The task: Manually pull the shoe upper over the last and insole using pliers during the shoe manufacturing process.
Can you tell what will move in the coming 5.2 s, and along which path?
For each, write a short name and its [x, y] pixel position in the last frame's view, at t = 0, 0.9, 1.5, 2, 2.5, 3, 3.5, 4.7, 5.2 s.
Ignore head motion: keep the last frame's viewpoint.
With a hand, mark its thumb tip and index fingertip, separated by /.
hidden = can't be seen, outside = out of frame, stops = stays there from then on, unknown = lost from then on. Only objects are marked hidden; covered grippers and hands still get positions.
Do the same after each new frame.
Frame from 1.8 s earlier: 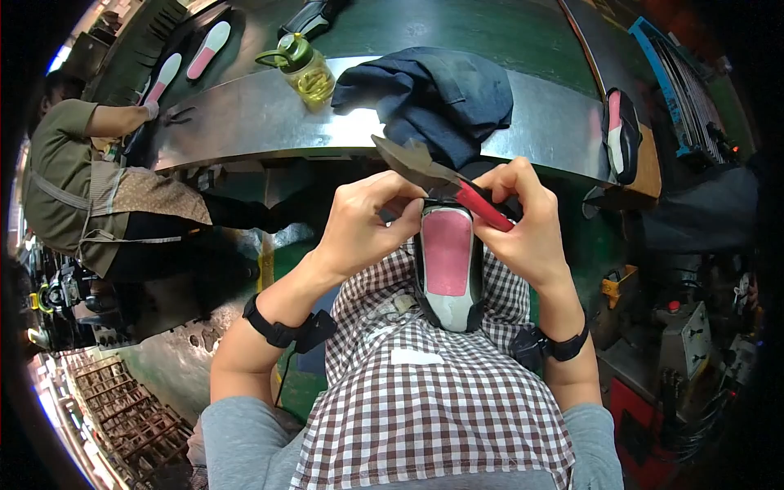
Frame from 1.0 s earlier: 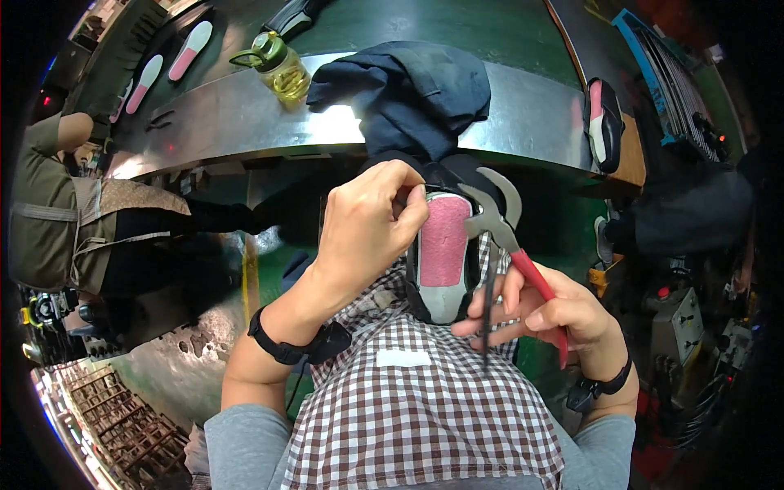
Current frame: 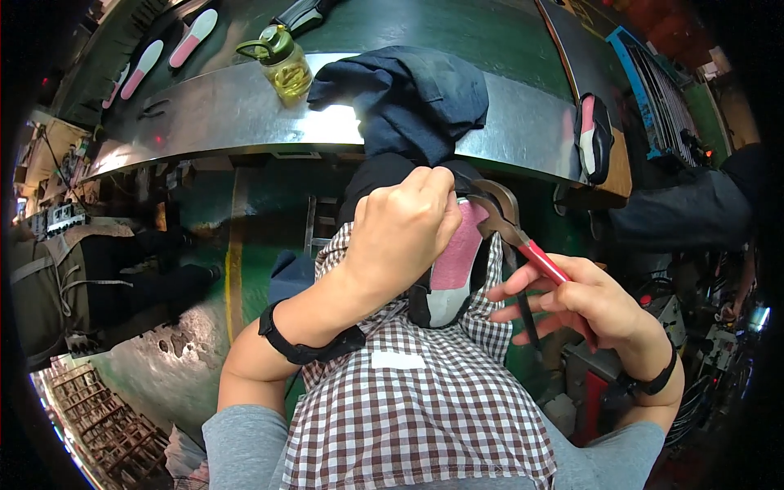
red-handled lasting pliers: [517, 238] [453, 256] [464, 299] [495, 314] [485, 255] [484, 292] [506, 328] [490, 257] [400, 217]
black shoe on last with pink and white insole: [450, 262] [408, 236] [406, 247] [417, 260] [408, 211] [407, 235] [420, 273] [378, 238] [380, 257]
left hand: [445, 197]/[441, 192] [423, 241]/[384, 157] [429, 296]/[349, 181] [431, 320]/[374, 187] [438, 268]/[397, 163] [429, 302]/[374, 175] [431, 324]/[386, 195] [398, 256]/[329, 172] [308, 308]/[277, 193]
right hand: [543, 299]/[505, 285] [438, 289]/[450, 281] [451, 322]/[458, 306] [474, 333]/[469, 323] [484, 292]/[480, 300] [460, 314]/[458, 303] [441, 293]/[433, 285] [472, 289]/[475, 289] [395, 246]/[411, 237]

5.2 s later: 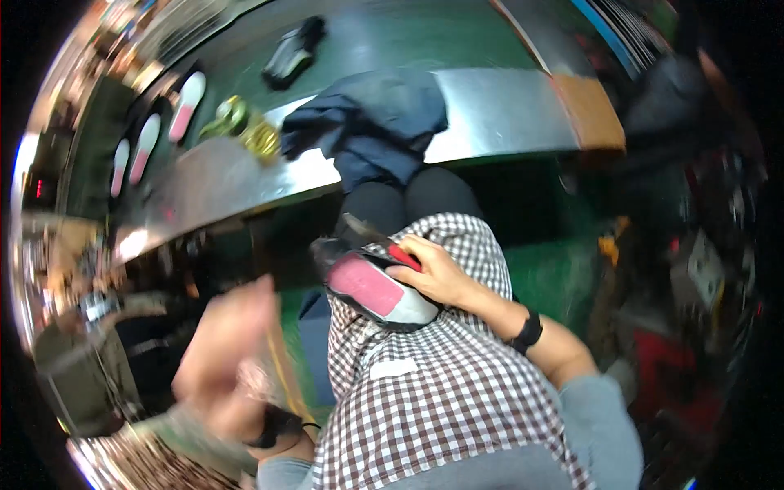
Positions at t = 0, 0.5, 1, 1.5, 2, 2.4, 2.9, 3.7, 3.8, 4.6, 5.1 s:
red-handled lasting pliers: [387, 245] [418, 228] [419, 222] [418, 223] [417, 220] [438, 194] [594, 79] [585, 110] [549, 136] [544, 148] [426, 209]
black shoe on last with pink and white insole: [375, 288] [393, 254] [397, 249] [395, 250] [395, 250] [405, 238] [570, 104] [584, 94] stops
black shoe on last with pink and white insole: [294, 53] [294, 53] [294, 53] [294, 53] [294, 53] [294, 53] [294, 53] [294, 53] [294, 53] [333, 49] [408, 306]
left hand: [288, 355]/[242, 271] [289, 419]/[230, 358] [299, 415]/[249, 357] [299, 403]/[258, 342] [296, 391]/[260, 330] [296, 376]/[264, 312] [291, 304]/[269, 234] [328, 59]/[297, 46] [338, 55]/[299, 37] [323, 34]/[335, 50] [322, 256]/[413, 297]
right hand: [388, 273]/[403, 260] [405, 238]/[408, 235] [409, 232]/[413, 235] [408, 233]/[418, 236] [409, 235]/[419, 237] [433, 220]/[448, 221] [585, 84]/[597, 90] [569, 129]/[571, 121] [549, 146]/[544, 141] [520, 190]/[517, 171] [434, 275]/[419, 221]

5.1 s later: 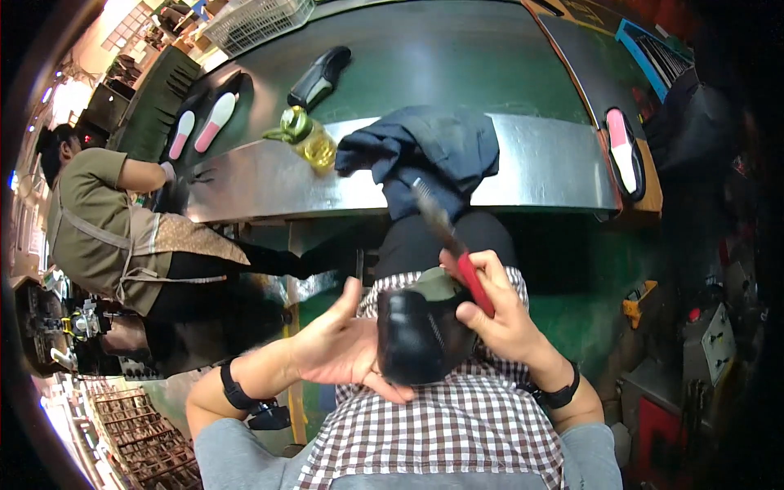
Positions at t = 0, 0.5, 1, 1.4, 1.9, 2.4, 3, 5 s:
red-handled lasting pliers: [457, 250] [465, 240] [476, 245] [474, 262] [466, 264] [462, 283] [465, 269] [493, 327]
black shoe on last with pink and white insole: [425, 331] [433, 287] [437, 291] [439, 293] [422, 293] [426, 288] [429, 288] [434, 288]
left hand: [361, 276]/[431, 324] [434, 299]/[413, 274] [406, 308]/[416, 273] [416, 331]/[408, 275] [404, 290]/[390, 230] [406, 262]/[424, 217] [419, 245]/[418, 227] [435, 319]/[370, 249]
right hand: [453, 309]/[449, 259] [448, 289]/[458, 255] [473, 297]/[466, 263] [468, 316]/[471, 289] [459, 314]/[455, 284] [478, 332]/[460, 306] [487, 309]/[469, 303] [477, 349]/[472, 346]

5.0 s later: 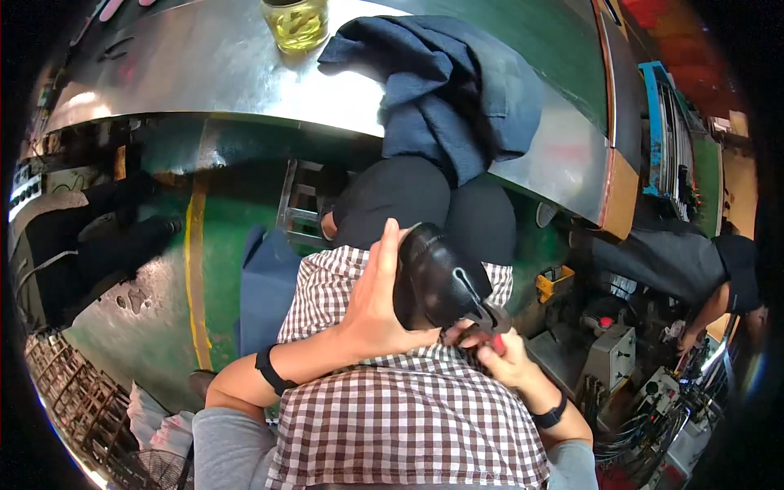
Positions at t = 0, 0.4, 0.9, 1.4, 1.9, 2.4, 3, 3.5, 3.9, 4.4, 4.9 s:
red-handled lasting pliers: [492, 331] [503, 325] [484, 333] [506, 347] [507, 391] [516, 333] [507, 280] [622, 245] [639, 191] [630, 249] [629, 236]
black shoe on last with pink and white insole: [441, 277] [440, 283] [442, 297] [448, 302] [432, 373] [429, 389] [434, 321] [631, 222] [634, 178] stops
black shoe on last with pink and white insole: outside outside outside outside outside outside outside outside outside outside [674, 89]
left hand: [436, 317]/[380, 217] [442, 312]/[389, 210] [439, 325]/[382, 238] [451, 342]/[391, 251] [419, 395]/[428, 328] [404, 385]/[415, 368] [399, 307]/[344, 197] [571, 210]/[546, 89] outside outside outside/[475, 30]
right hand: [474, 354]/[462, 343] [506, 370]/[487, 367] [465, 352]/[459, 337] [446, 345]/[453, 339] [510, 395]/[513, 381] [512, 358]/[507, 362] [489, 358]/[483, 278] [594, 262]/[608, 236] [626, 199]/[631, 202] [626, 244]/[633, 240] [600, 245]/[627, 229]

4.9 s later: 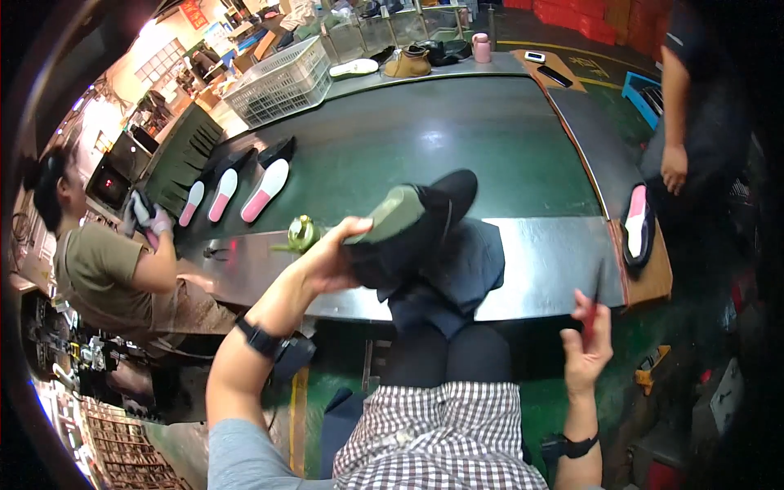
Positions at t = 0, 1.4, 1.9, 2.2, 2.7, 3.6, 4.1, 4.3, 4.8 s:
red-handled lasting pliers: [593, 306] [462, 322] [425, 317] [422, 305] [407, 315] [432, 346] [456, 334] [516, 365] [493, 423]
black shoe on last with pink and white insole: [410, 228] [439, 412] [427, 405] [428, 395] [423, 401] [428, 438] [438, 434] stops
left hand: [366, 219]/[396, 235] [428, 417]/[409, 388] [402, 389]/[395, 352] [400, 358]/[398, 330] [397, 346]/[401, 333] [420, 403]/[426, 393] [434, 391]/[435, 389] [433, 387]/[434, 385] [436, 380]/[439, 376]
right hand: [563, 332]/[586, 302] [445, 373]/[460, 356] [437, 363]/[443, 347] [436, 348]/[444, 332] [434, 357]/[437, 339] [455, 405]/[456, 384] [471, 397]/[472, 377] [501, 434]/[497, 398] [509, 488]/[492, 463]

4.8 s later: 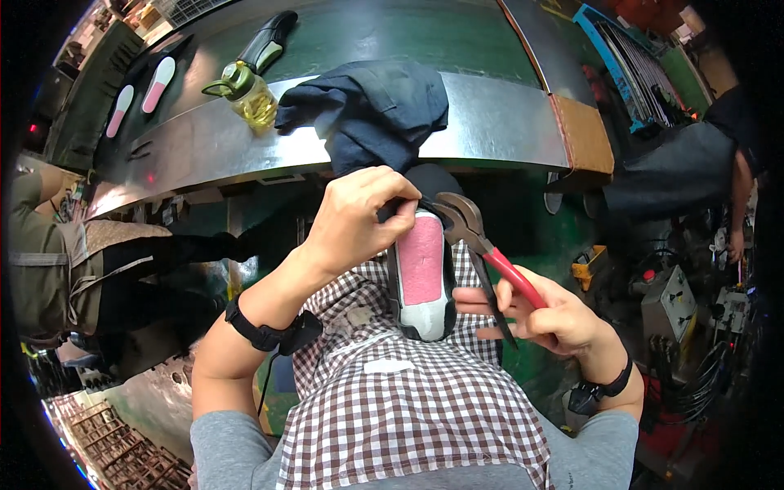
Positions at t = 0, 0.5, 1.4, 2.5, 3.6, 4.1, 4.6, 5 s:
red-handled lasting pliers: [483, 247] [474, 247] [458, 246] [433, 276] [474, 332] [446, 274] [456, 281] [459, 282]
black shoe on last with pink and white insole: [421, 269] [421, 270] [425, 273] [376, 253] [412, 297] [383, 244] [404, 251] [408, 251]
left hand: [405, 202]/[410, 194] [401, 205]/[403, 198] [422, 264]/[396, 179] [399, 275]/[335, 202] [417, 317]/[340, 249] [405, 270]/[329, 207] [414, 281]/[329, 215] [413, 284]/[330, 214]
right hand: [520, 332]/[492, 300] [512, 318]/[464, 277] [461, 285]/[457, 289] [429, 307]/[432, 309] [467, 352]/[461, 340] [435, 303]/[439, 307] [439, 301]/[438, 294] [439, 296]/[435, 294]

